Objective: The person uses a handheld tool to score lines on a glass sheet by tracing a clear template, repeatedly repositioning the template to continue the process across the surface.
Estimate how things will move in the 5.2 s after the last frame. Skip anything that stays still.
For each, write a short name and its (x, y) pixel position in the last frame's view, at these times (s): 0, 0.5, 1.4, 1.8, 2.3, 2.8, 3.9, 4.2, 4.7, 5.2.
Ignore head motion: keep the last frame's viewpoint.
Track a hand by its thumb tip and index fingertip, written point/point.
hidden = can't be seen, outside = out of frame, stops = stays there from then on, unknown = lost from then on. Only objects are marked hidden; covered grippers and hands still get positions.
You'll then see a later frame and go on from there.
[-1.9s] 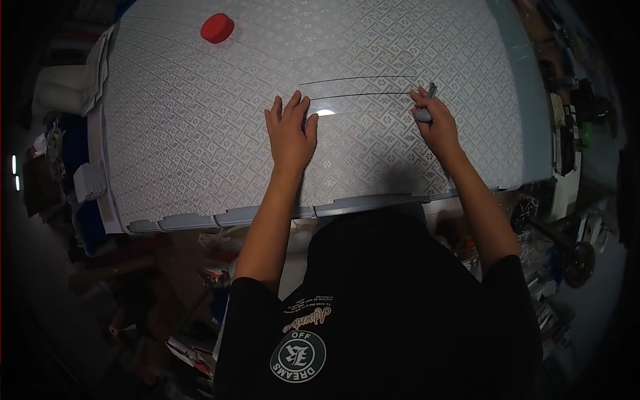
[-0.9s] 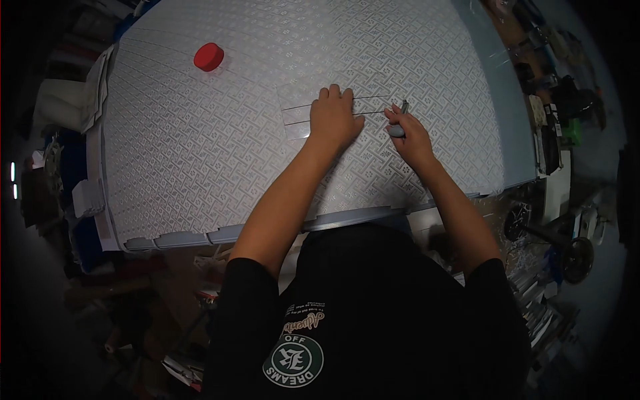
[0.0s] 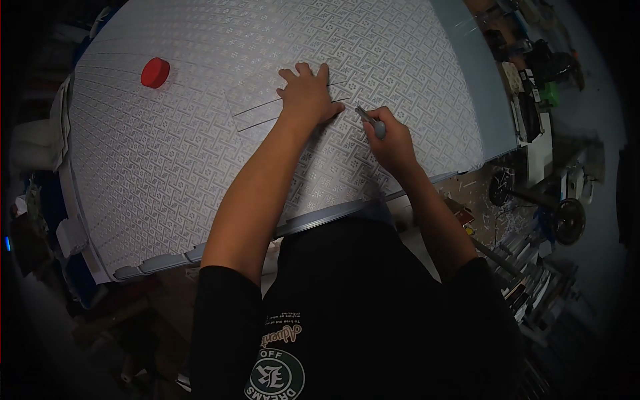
grey utility knife: (371, 121) (369, 120) (353, 66) (353, 62) (346, 49) (338, 52) (335, 50) (321, 46) (253, 69) (247, 70)
left hand: (341, 109)/(322, 67) (341, 108)/(323, 67) (340, 107)/(323, 66) (338, 109)/(323, 67) (335, 109)/(325, 69) (337, 109)/(324, 67) (339, 107)/(305, 68) stops
right hand: (365, 125)/(370, 117) (364, 123)/(371, 117) (347, 67)/(354, 62) (347, 65)/(354, 60) (345, 55)/(343, 50) (334, 56)/(338, 51) (333, 54)/(335, 48) (320, 54)/(317, 47) (253, 77)/(249, 70) (248, 76)/(243, 68)

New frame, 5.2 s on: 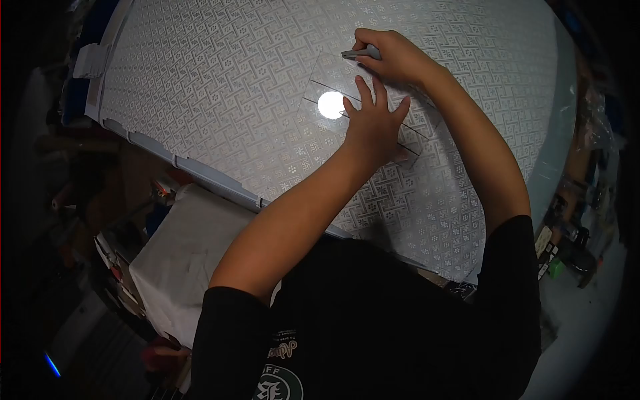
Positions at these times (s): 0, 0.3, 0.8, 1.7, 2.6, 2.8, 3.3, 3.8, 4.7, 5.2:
grey utility knife: (361, 53) (343, 49) (362, 43) (425, 183) (384, 159) (350, 144) (315, 125) (313, 127) (293, 130) (304, 102)
left hand: (402, 157)/(406, 100) (402, 156)/(405, 101) (399, 153)/(407, 102) (393, 143)/(387, 85) (363, 129)/(366, 76) (347, 114)/(346, 73) (327, 91)/(352, 69) (327, 92)/(355, 68) (326, 105)/(378, 80) (338, 92)/(384, 84)
right hand: (357, 59)/(359, 48) (338, 57)/(342, 48) (356, 51)/(360, 43) (421, 188)/(425, 181) (381, 163)/(382, 157) (347, 147)/(349, 139) (313, 129)/(313, 120) (309, 130)/(310, 123) (289, 130)/(296, 131) (301, 101)/(308, 104)

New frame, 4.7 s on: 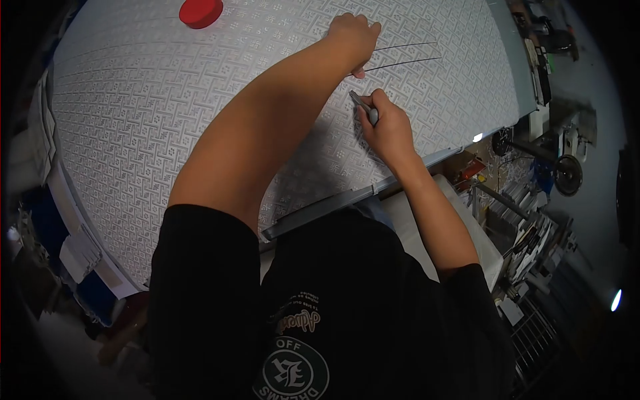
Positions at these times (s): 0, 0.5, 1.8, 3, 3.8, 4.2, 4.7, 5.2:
clear rectangular template with two black lines: (390, 52) (387, 53) (391, 58) (226, 174) (182, 186) (173, 188) (191, 214) (194, 219)
grey utility knife: (364, 106) (350, 79) (354, 29) (360, 144) (346, 146) (324, 153) (249, 209) (255, 216)
left hand: (355, 72)/(374, 26) (351, 57)/(370, 28) (365, 42)/(378, 21) (188, 203)/(172, 188) (189, 228)/(168, 215) (178, 227)/(160, 213) (190, 241)/(179, 234) (195, 249)/(179, 240)
right hand: (360, 109)/(368, 105) (346, 81)/(354, 78) (350, 32)/(359, 25) (350, 154)/(352, 138) (339, 152)/(340, 138) (313, 158)/(320, 145) (242, 225)/(236, 211) (244, 229)/(246, 224)

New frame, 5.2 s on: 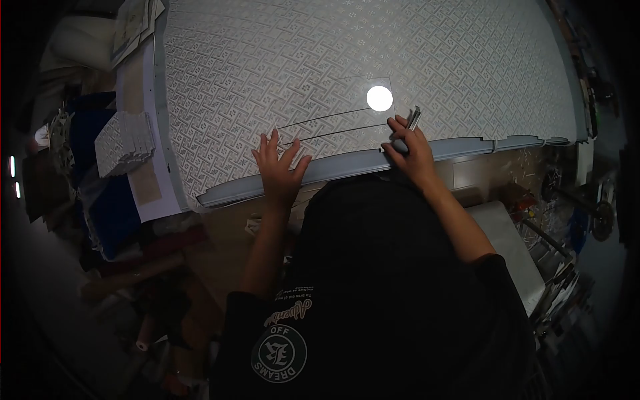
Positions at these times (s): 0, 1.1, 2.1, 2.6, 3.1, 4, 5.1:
right hand: (385, 145)/(394, 136) (382, 145)/(388, 135) (387, 141)/(388, 119) (388, 140)/(393, 132) (383, 141)/(388, 117) (383, 142)/(388, 129) (383, 141)/(387, 119)

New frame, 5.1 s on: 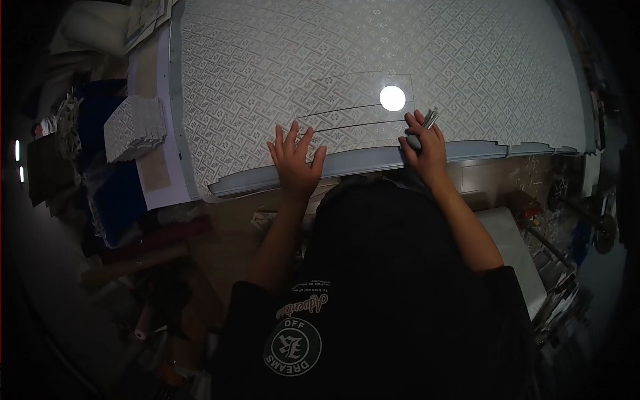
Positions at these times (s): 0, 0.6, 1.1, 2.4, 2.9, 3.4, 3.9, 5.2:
grey utility knife: (423, 129) (437, 133) (435, 145) (427, 150) (420, 91) (427, 81) (410, 68) (403, 81)
left hand: (324, 148)/(312, 130) (323, 148)/(311, 130) (397, 128)/(392, 89) (401, 131)/(393, 87) (400, 130)/(393, 85) (401, 132)/(392, 87) (399, 134)/(396, 84) (397, 132)/(387, 87)
right hand: (403, 139)/(408, 117) (418, 137)/(427, 129) (430, 146)/(436, 141) (421, 150)/(429, 149) (416, 90)/(423, 87) (426, 82)/(432, 78) (407, 75)/(410, 68) (398, 81)/(408, 79)

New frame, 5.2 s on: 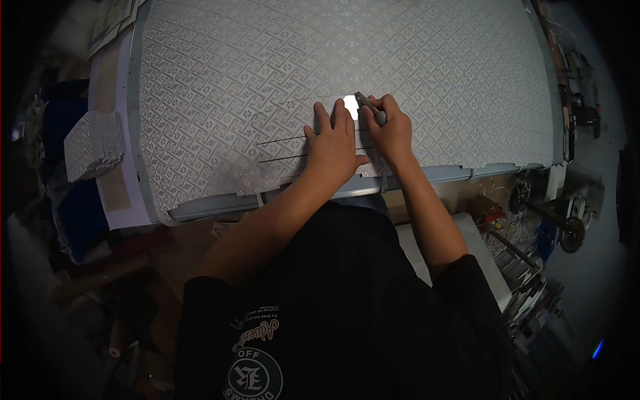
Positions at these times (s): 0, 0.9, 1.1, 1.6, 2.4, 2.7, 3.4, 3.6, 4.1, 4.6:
grey utility knife: (370, 108) (282, 97) (282, 98) (275, 99) (269, 91) (376, 140) (391, 163) (391, 163) (358, 166) (316, 174)
left hand: (359, 159)/(352, 112) (362, 158)/(343, 114) (360, 160)/(342, 117) (360, 160)/(342, 116) (357, 159)/(342, 117) (349, 154)/(318, 111) (346, 151)/(306, 107) (347, 153)/(305, 106) (342, 152)/(304, 106) (295, 144)/(268, 110)
right hand: (365, 108)/(375, 106) (284, 105)/(286, 96) (282, 106)/(284, 95) (279, 107)/(274, 95) (268, 99)/(269, 89) (377, 144)/(375, 135) (400, 169)/(395, 162) (399, 168)/(395, 161) (366, 170)/(361, 168) (322, 175)/(315, 172)

